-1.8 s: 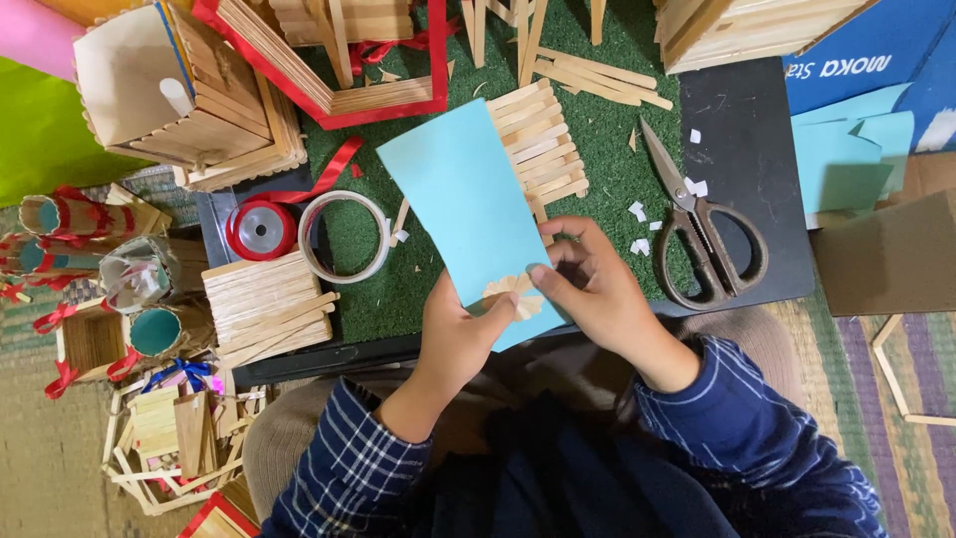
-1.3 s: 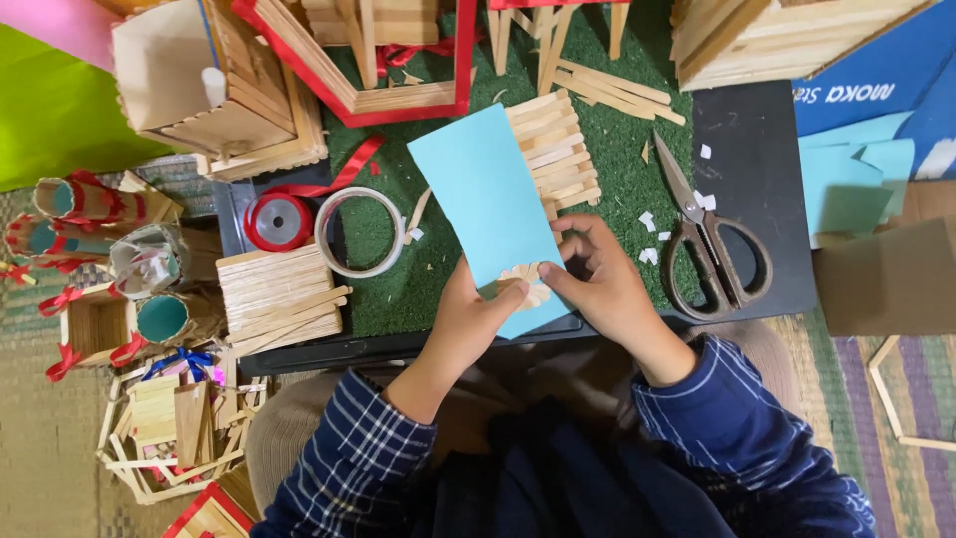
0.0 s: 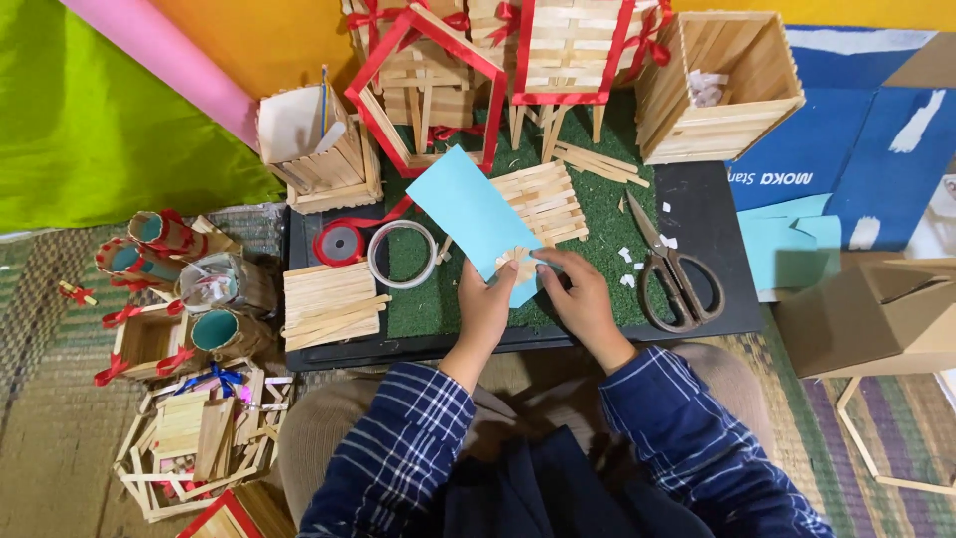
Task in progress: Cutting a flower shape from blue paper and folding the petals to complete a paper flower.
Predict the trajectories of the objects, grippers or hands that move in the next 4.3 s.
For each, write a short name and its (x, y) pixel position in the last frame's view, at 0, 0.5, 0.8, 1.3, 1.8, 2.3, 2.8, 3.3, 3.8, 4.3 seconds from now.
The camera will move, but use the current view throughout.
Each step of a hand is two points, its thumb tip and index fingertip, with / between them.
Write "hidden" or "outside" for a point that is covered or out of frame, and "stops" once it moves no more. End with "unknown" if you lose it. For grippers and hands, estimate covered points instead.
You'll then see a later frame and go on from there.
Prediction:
light blue paper with wooden flower: (476, 223) (481, 226) (480, 226) (489, 225) (498, 224) (496, 217) (497, 218) (498, 217) (500, 221) (515, 227)
left hand: (516, 265)/(485, 239) (511, 270)/(476, 239) (514, 269)/(470, 240) (518, 269)/(470, 243) (509, 275)/(494, 249) (510, 277)/(500, 250) (503, 275)/(497, 249) (502, 274)/(497, 249) (504, 276)/(499, 256) (518, 280)/(509, 259)

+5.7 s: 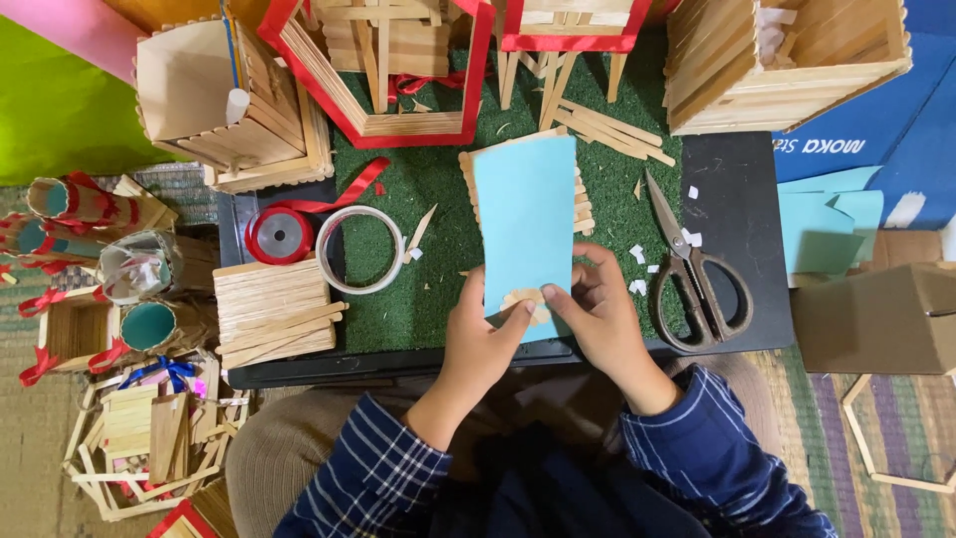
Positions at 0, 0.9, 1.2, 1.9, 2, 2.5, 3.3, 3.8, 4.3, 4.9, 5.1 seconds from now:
light blue paper with wooden flower: (527, 235) (512, 233) (511, 234) (517, 245) (515, 250) (533, 255) (508, 238) (522, 246) (500, 238) (477, 233) (440, 230)
left hand: (530, 305)/(509, 268) (522, 299)/(509, 262) (520, 304)/(499, 258) (526, 311)/(515, 269) (524, 314)/(517, 273) (523, 316)/(521, 278) (525, 311)/(514, 272) (526, 317)/(524, 275) (528, 307)/(500, 260) (518, 301)/(501, 264) (484, 271)/(458, 243)
right hand: (551, 289)/(567, 247) (555, 286)/(571, 249) (551, 290)/(566, 254) (549, 287)/(546, 288) (548, 290)/(549, 294) (551, 291)/(539, 277) (554, 292)/(551, 289) (550, 297)/(559, 303) (549, 296)/(547, 296) (554, 285)/(544, 292) (601, 256)/(589, 239)

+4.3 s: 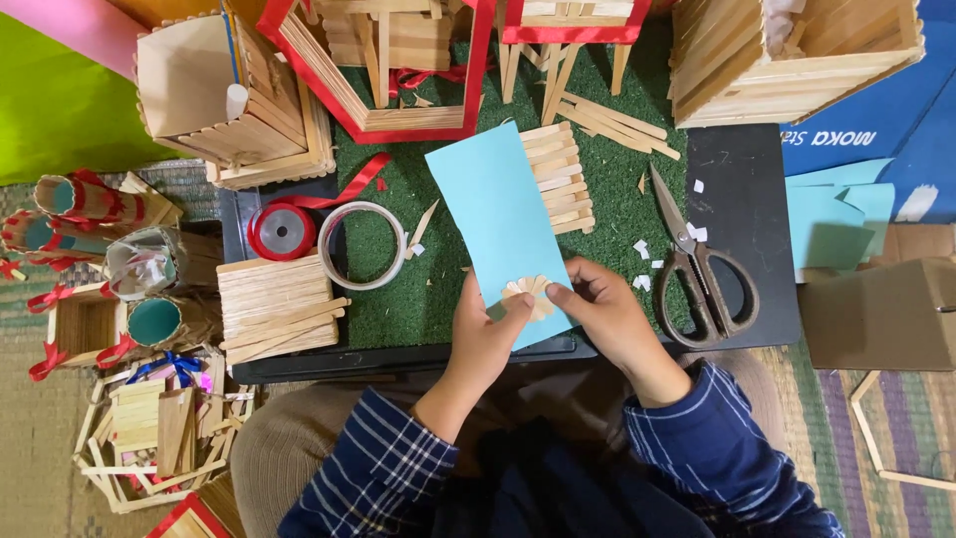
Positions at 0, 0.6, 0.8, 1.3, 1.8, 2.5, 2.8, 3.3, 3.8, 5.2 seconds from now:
light blue paper with wooden flower: (502, 233) (479, 229) (442, 226) (471, 219) (535, 205) (569, 217) (533, 199) (500, 217) (489, 219) (474, 219)
left hand: (530, 303)/(503, 255) (520, 297)/(503, 260) (486, 266)/(460, 239) (521, 286)/(504, 256) (515, 293)/(494, 239) (523, 289)/(511, 248) (508, 279)/(493, 244) (523, 296)/(506, 260) stops
right hand: (552, 291)/(549, 292) (556, 280)/(547, 287) (604, 251)/(591, 234) (569, 267)/(568, 256) (568, 267)/(567, 252) (569, 268)/(569, 268) (557, 286)/(551, 263) (553, 288)/(549, 256) (549, 292)/(555, 263) (557, 288)/(551, 285)

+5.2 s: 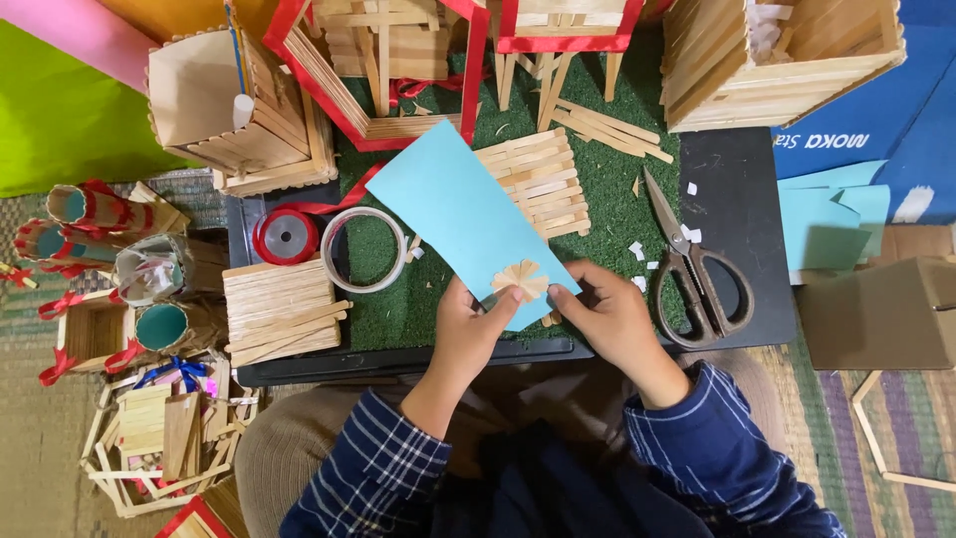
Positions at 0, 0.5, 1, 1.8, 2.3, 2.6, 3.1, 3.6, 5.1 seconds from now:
light blue paper with wooden flower: (472, 224) (368, 228) (327, 224) (322, 231) (287, 261) (266, 285) (276, 282) (334, 232) (320, 266)
scissors with dark brown handles: (686, 257) (686, 257) (686, 253) (716, 234) (551, 331) (510, 378) (550, 327) (521, 350) (500, 380)
left hand: (519, 297)/(499, 263) (449, 269)/(418, 240) (413, 259)/(377, 226) (412, 266)/(381, 230) (383, 264)/(338, 239) (358, 283)/(313, 256) (363, 281)/(315, 262) (415, 267)/(311, 257) (437, 304)/(406, 271)
right hand: (554, 291)/(548, 288) (597, 255)/(585, 243) (684, 289)/(724, 273) (701, 277)/(746, 257) (543, 424)/(539, 353) (531, 493)/(496, 391) (513, 387)/(546, 345) (533, 472)/(500, 342) (517, 479)/(482, 345)

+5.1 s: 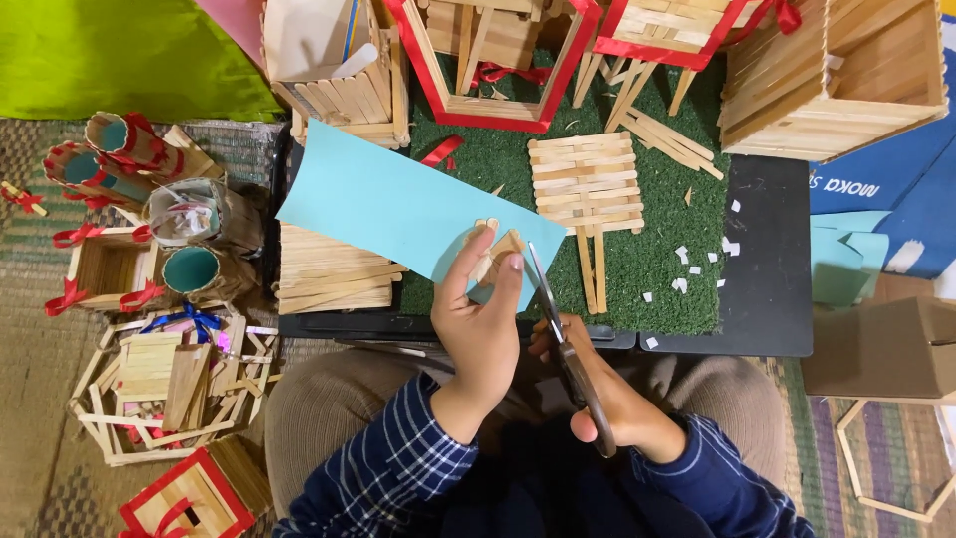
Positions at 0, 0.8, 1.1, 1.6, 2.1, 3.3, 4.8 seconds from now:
light blue paper with wooden flower: (417, 214) (425, 213) (438, 216) (451, 211) (470, 186) (516, 182) (542, 207)
scissors with dark brown handles: (565, 345) (568, 340) (572, 336) (581, 334) (597, 331) (598, 336) (584, 350)
left hand: (521, 265)/(496, 230) (530, 269)/(510, 235) (542, 277)/(518, 237) (551, 281)/(536, 238) (558, 283)/(551, 248) (536, 314)/(550, 280) (513, 302)/(480, 204)
right hand: (593, 428)/(534, 319) (600, 432)/(538, 347) (604, 433)/(553, 302) (611, 426)/(547, 340) (643, 418)/(557, 308) (658, 423)/(561, 329) (651, 435)/(557, 354)

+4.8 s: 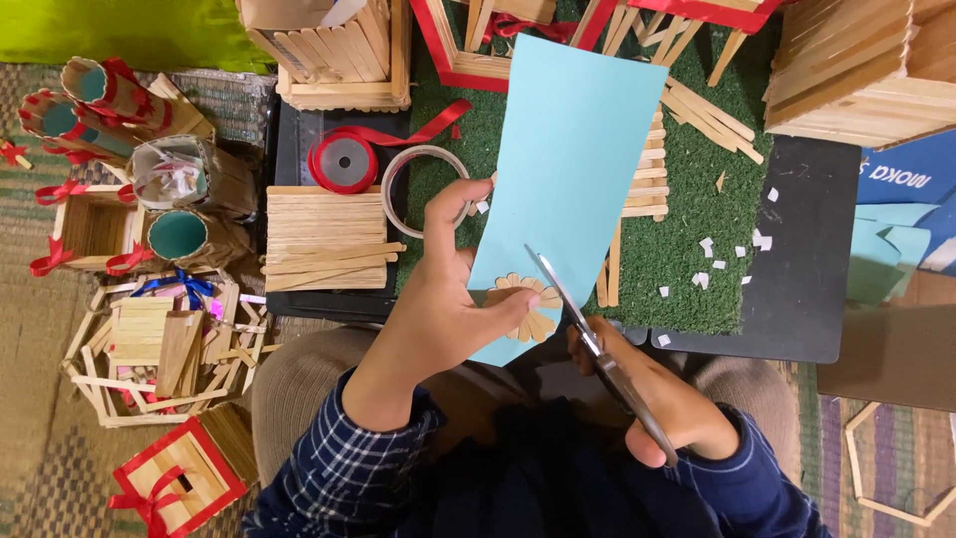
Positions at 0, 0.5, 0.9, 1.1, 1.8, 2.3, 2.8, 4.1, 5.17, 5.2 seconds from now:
light blue paper with wooden flower: (565, 191) (581, 185) (598, 193) (597, 196) (607, 208) (665, 193) (655, 222) (668, 265) (664, 281) (657, 281)
left hand: (522, 300)/(489, 185) (514, 289)/(482, 178) (528, 307)/(507, 209) (522, 311)/(502, 205) (516, 314)/(497, 202) (558, 287)/(557, 271) (555, 286)/(555, 272) (562, 299)/(561, 297) (558, 309)/(559, 302) (556, 310)/(558, 300)
right hand: (671, 466)/(568, 351) (673, 460)/(566, 341) (663, 461)/(564, 347) (669, 465)/(561, 346) (674, 466)/(572, 363) (675, 459)/(572, 358) (669, 462)/(567, 341) (672, 462)/(568, 317) (671, 466)/(568, 334) (672, 466)/(569, 329)

